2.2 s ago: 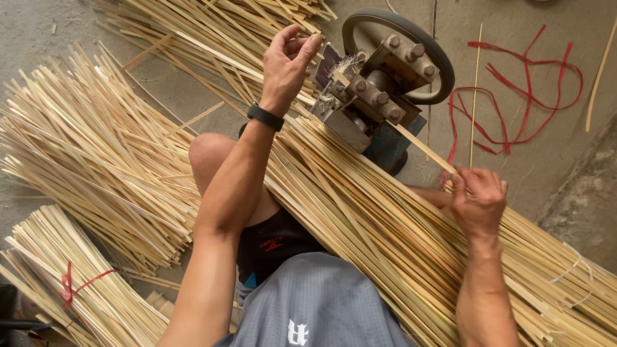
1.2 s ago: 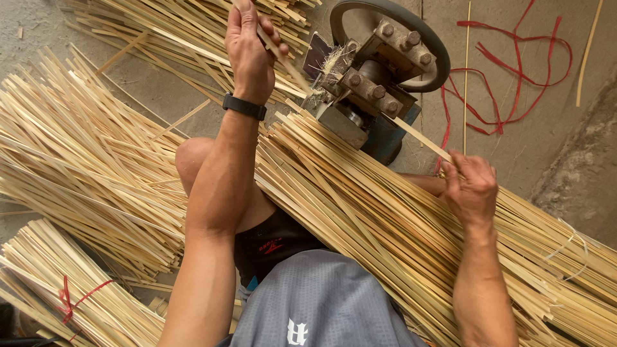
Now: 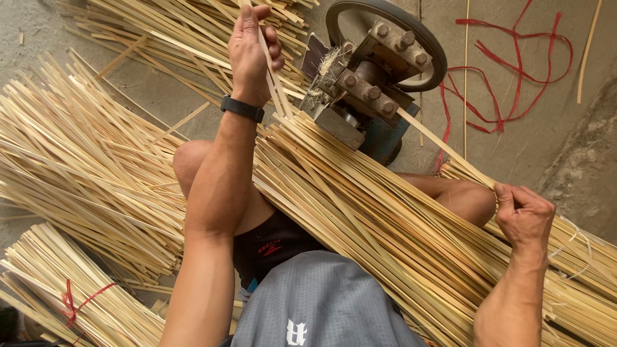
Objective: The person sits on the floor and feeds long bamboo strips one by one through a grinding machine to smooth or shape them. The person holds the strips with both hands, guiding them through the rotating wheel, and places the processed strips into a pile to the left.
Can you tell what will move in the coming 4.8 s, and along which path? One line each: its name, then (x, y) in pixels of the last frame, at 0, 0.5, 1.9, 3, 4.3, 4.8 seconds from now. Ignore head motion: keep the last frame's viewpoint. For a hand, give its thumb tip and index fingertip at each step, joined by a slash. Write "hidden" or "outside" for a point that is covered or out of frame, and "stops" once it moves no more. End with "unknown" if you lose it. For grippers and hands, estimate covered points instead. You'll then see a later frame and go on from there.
bunch of bamboo strips: (255, 29) (269, 34) (260, 32) (269, 30) (239, 29) (269, 30)
bamboo strip: (445, 148) (383, 108) hidden hidden hidden hidden
bamboo strip: hidden hidden hidden hidden (464, 160) (415, 124)
left hand: (245, 10)/(268, 11) (290, 21)/(292, 18) (274, 12)/(281, 19) (282, 19)/(290, 23) (235, 10)/(256, 10) (282, 19)/(289, 27)
right hand: (498, 184)/(499, 189) (420, 175)/(426, 166) (418, 189)/(422, 182) (417, 190)/(419, 186) (536, 206)/(536, 208) (420, 185)/(423, 178)

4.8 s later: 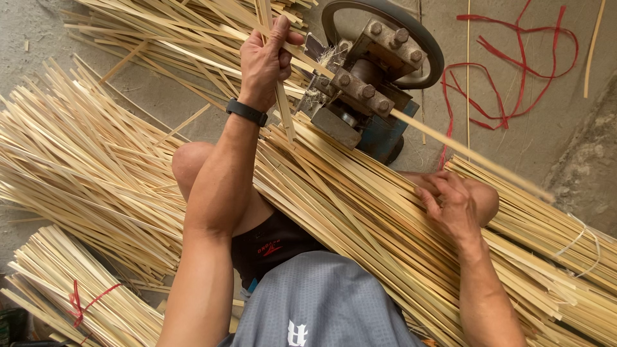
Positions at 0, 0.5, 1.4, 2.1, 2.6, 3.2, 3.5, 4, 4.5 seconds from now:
bunch of bamboo strips: (267, 31) (251, 30) (262, 31) (226, 27) (263, 30) (229, 25) (243, 26) (255, 28) (229, 25)
bamboo strip: (415, 123) (253, 28) hidden hidden hidden hidden hidden hidden hidden
bamboo strip: hidden (445, 178) (326, 66) hidden hidden hidden hidden hidden hidden
bamboo strip: hidden hidden hidden (431, 148) (380, 103) hidden hidden hidden hidden
bamboo strip: hidden hidden hidden hidden hidden (411, 135) (443, 141) (272, 27) hidden
bamboo strip: hidden hidden hidden hidden hidden hidden hidden (419, 178) (435, 153)
left hand: (279, 20)/(286, 28) (251, 10)/(266, 15) (274, 19)/(280, 25) (216, 8)/(232, 8) (279, 24)/(282, 22) (228, 5)/(243, 8) (253, 13)/(257, 11) (265, 12)/(271, 16) (239, 10)/(244, 9)
right hand: (421, 185)/(424, 178) (502, 198)/(505, 205) (428, 190)/(428, 189) (480, 180)/(482, 179) (429, 191)/(432, 184) (441, 158)/(442, 158) (418, 173)/(420, 165) (461, 194)/(468, 192) (485, 181)/(485, 182)

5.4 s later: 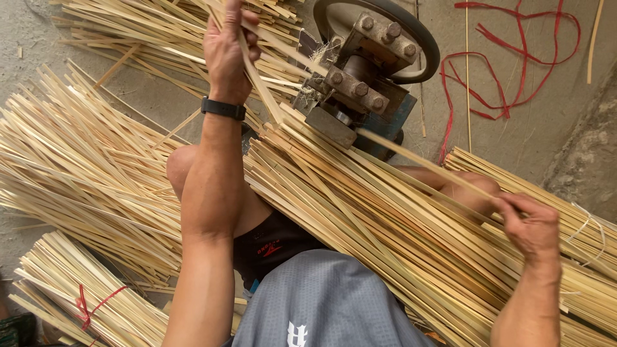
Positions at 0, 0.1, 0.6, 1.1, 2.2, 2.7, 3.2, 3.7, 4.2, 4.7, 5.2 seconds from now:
bunch of bamboo strips: (229, 31) (224, 29) (215, 30) (243, 30) (238, 33) (192, 28) (248, 37) (242, 35) (215, 28) (248, 36) (221, 27)
bamboo strip: (439, 171) (459, 155) (371, 104) (259, 28) hidden hidden hidden hidden hidden hidden hidden
bamboo strip: hidden hidden hidden hidden (419, 171) (439, 144) (371, 99) hidden hidden hidden hidden
bamboo strip: hidden hidden hidden hidden hidden hidden hidden (404, 178) (447, 147) (391, 108) (250, 26)
left hand: (228, 5)/(241, 6) (215, 6)/(230, 1) (218, 10)/(221, 12) (251, 12)/(257, 15) (245, 11)/(251, 13) (168, 4)/(183, 6) (262, 14)/(261, 9) (246, 6)/(249, 6) (218, 7)/(214, 1) (263, 15)/(263, 16) (212, 3)/(230, 5)
right hand: (497, 199)/(495, 196) (516, 192)/(517, 196) (442, 165)/(453, 147) (481, 184)/(482, 180) (475, 185)/(478, 186) (502, 174)/(504, 193) (415, 189)/(417, 184) (438, 198)/(442, 188) (514, 193)/(521, 190) (417, 184)/(420, 174) (496, 181)/(509, 177)

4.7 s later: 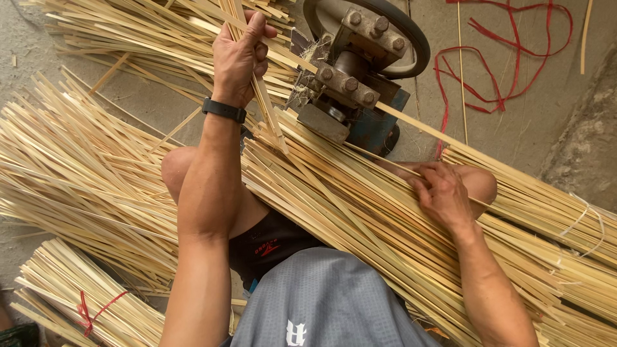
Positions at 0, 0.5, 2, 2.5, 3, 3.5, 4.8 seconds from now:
bunch of bamboo strips: (242, 39) (216, 30) (202, 32) (223, 35) (230, 36) (223, 33) (220, 33)
bamboo strip: (386, 108) (245, 28) hidden hidden hidden hidden hidden
bamboo strip: hidden hidden (434, 143) (386, 113) (253, 33) hidden hidden
bamboo strip: hidden hidden hidden hidden (446, 150) (430, 125) hidden
left hand: (256, 17)/(257, 19) (206, 6)/(224, 8) (185, 9)/(200, 2) (231, 11)/(234, 10) (229, 9)/(236, 13) (234, 17)/(235, 11) (233, 18)/(232, 9)
right hand: (414, 183)/(417, 173) (492, 178)/(504, 174) (494, 181)/(494, 174) (424, 179)/(428, 168) (503, 189)/(513, 186) (421, 176)/(424, 163) (494, 182)/(502, 184)

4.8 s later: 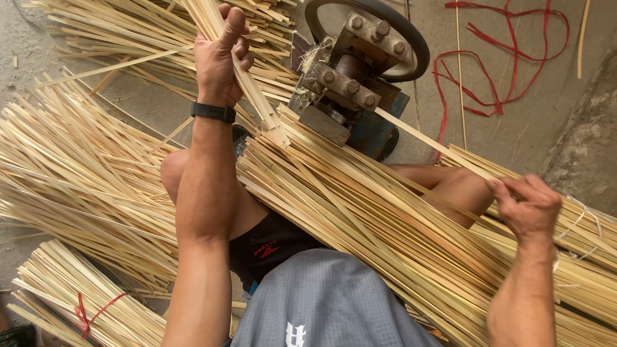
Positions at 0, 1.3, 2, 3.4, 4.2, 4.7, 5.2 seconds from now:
bunch of bamboo strips: (217, 34) (205, 31) (239, 37) (233, 38) (229, 33) (242, 37) (207, 31)
bamboo strip: hidden (408, 126) (260, 32) hidden hidden hidden hidden
bamboo strip: hidden hidden hidden (410, 170) (396, 115) (275, 37) hidden
left hand: (230, 19)/(229, 9) (208, 9)/(215, 12) (248, 13)/(247, 11) (245, 16)/(244, 11) (248, 22)/(239, 14) (257, 21)/(254, 16) (214, 9)/(219, 9)
right hand: (493, 181)/(500, 182) (449, 156)/(458, 146) (416, 189)/(415, 187) (472, 195)/(470, 189) (440, 189)/(445, 180) (432, 202)/(435, 196) (502, 189)/(507, 184)

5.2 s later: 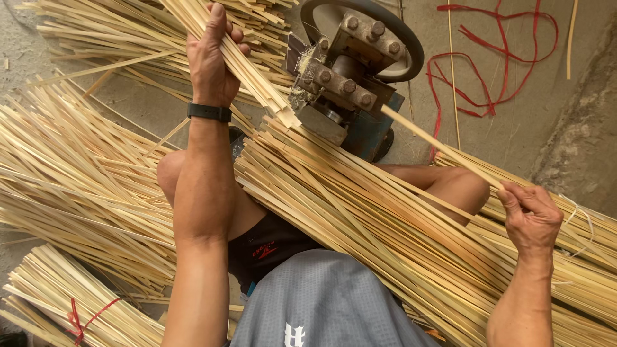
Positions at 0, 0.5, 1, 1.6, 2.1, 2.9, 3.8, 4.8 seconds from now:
bunch of bamboo strips: (208, 33) (240, 40) (239, 40) (214, 33) (245, 39) (214, 33) (209, 34) (234, 40)
bamboo strip: (443, 148) (408, 123) (259, 31) hidden hidden hidden hidden hidden
bamboo strip: hidden hidden (405, 179) (425, 142) (356, 90) hidden hidden hidden
bamboo strip: hidden hidden hidden hidden hidden hidden (458, 162) (260, 32)
left hand: (215, 11)/(220, 12) (261, 29)/(251, 17) (252, 21)/(243, 13) (220, 16)/(221, 15) (260, 27)/(252, 18) (223, 16)/(222, 15) (208, 11)/(220, 19) (249, 19)/(246, 17)
right hand: (498, 190)/(503, 185) (422, 172)/(426, 165) (442, 195)/(446, 191) (477, 168)/(479, 170) (418, 195)/(419, 192) (448, 165)/(454, 155) (537, 212)/(545, 239) (455, 187)/(452, 190)

